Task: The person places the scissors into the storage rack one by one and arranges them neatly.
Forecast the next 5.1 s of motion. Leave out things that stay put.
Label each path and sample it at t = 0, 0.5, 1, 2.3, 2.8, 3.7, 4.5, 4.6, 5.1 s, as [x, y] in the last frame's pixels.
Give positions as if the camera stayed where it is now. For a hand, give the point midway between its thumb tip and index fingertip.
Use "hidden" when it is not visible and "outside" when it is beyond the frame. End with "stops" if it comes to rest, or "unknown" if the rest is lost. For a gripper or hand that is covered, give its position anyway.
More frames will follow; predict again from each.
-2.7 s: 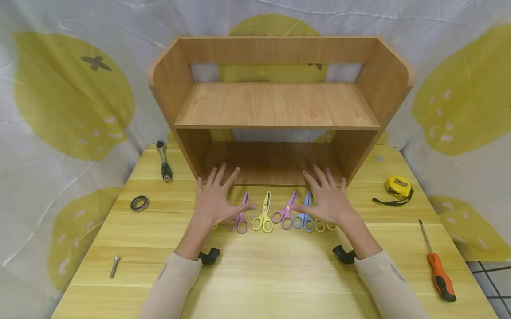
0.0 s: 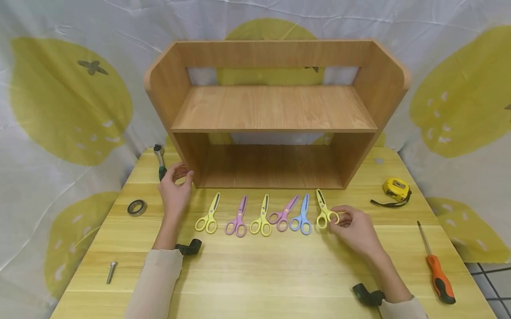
yellow craft scissors: [324, 211] [309, 194] [282, 156] [206, 103] [203, 107] stops
right hand: [326, 219] [314, 204] [285, 170] [200, 107] [199, 114] [221, 116] [280, 161] [286, 167] [300, 201]

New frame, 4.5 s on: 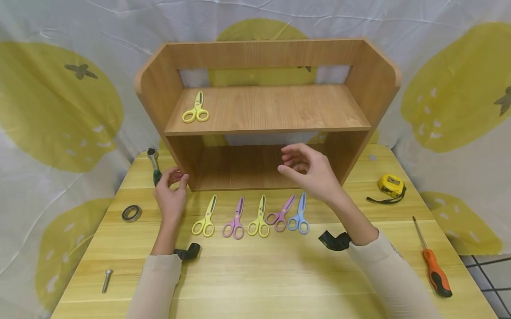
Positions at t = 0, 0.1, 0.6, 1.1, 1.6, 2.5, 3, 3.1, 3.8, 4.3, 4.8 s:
blue craft scissors: [300, 217] [300, 217] [300, 217] [300, 217] [300, 217] [301, 214] [303, 215] [304, 213] [304, 206] [291, 195] [277, 145]
right hand: [275, 161] [281, 168] [297, 201] [300, 217] [298, 224] [298, 224] [301, 223] [301, 222] [303, 215] [293, 206] [278, 158]

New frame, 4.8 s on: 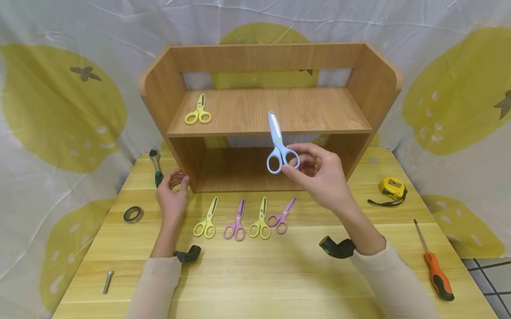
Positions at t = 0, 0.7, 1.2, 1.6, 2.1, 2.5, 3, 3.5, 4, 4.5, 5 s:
blue craft scissors: [279, 147] [247, 104] [231, 107] [227, 111] stops
right hand: [280, 160] [243, 111] [226, 111] [221, 118] [234, 118] [262, 142] [279, 190] [283, 214] [278, 225] [280, 224] [287, 224]

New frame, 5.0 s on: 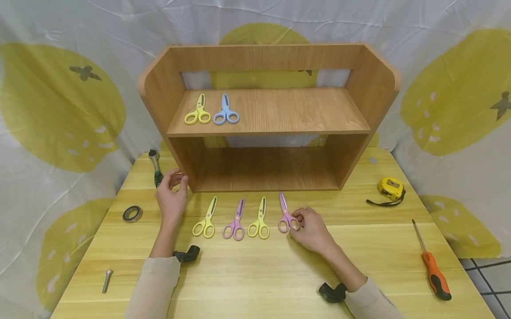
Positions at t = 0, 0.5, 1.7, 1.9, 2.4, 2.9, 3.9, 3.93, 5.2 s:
pink craft scissors: [287, 215] [287, 216] [292, 197] [293, 189] [289, 140] [272, 110] [251, 111] stops
right hand: [286, 224] [286, 224] [293, 208] [294, 200] [289, 154] [270, 117] [248, 116] [248, 117] [272, 169]

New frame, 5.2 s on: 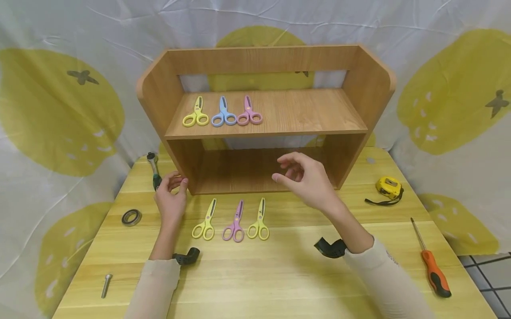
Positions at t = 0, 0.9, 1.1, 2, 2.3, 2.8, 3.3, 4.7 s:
yellow craft scissors: [259, 222] [259, 222] [259, 222] [259, 220] [261, 220] [264, 219] [271, 213] [291, 110]
right hand: [270, 170] [262, 220] [261, 223] [255, 232] [256, 230] [261, 227] [269, 219] [288, 116]

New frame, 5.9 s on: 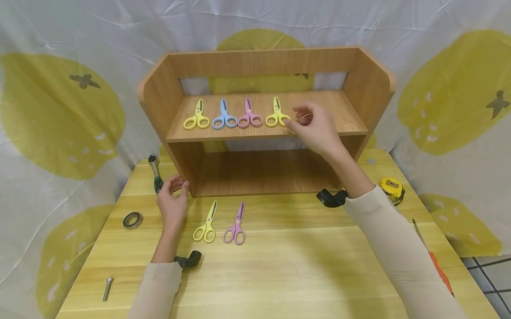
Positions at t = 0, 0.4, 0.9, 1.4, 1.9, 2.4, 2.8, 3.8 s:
purple-pink craft scissors: [236, 226] [236, 226] [236, 226] [236, 226] [236, 226] [237, 226] [238, 224] [247, 218]
right hand: [284, 116] [288, 141] [261, 195] [243, 224] [237, 234] [233, 237] [235, 236] [245, 225]

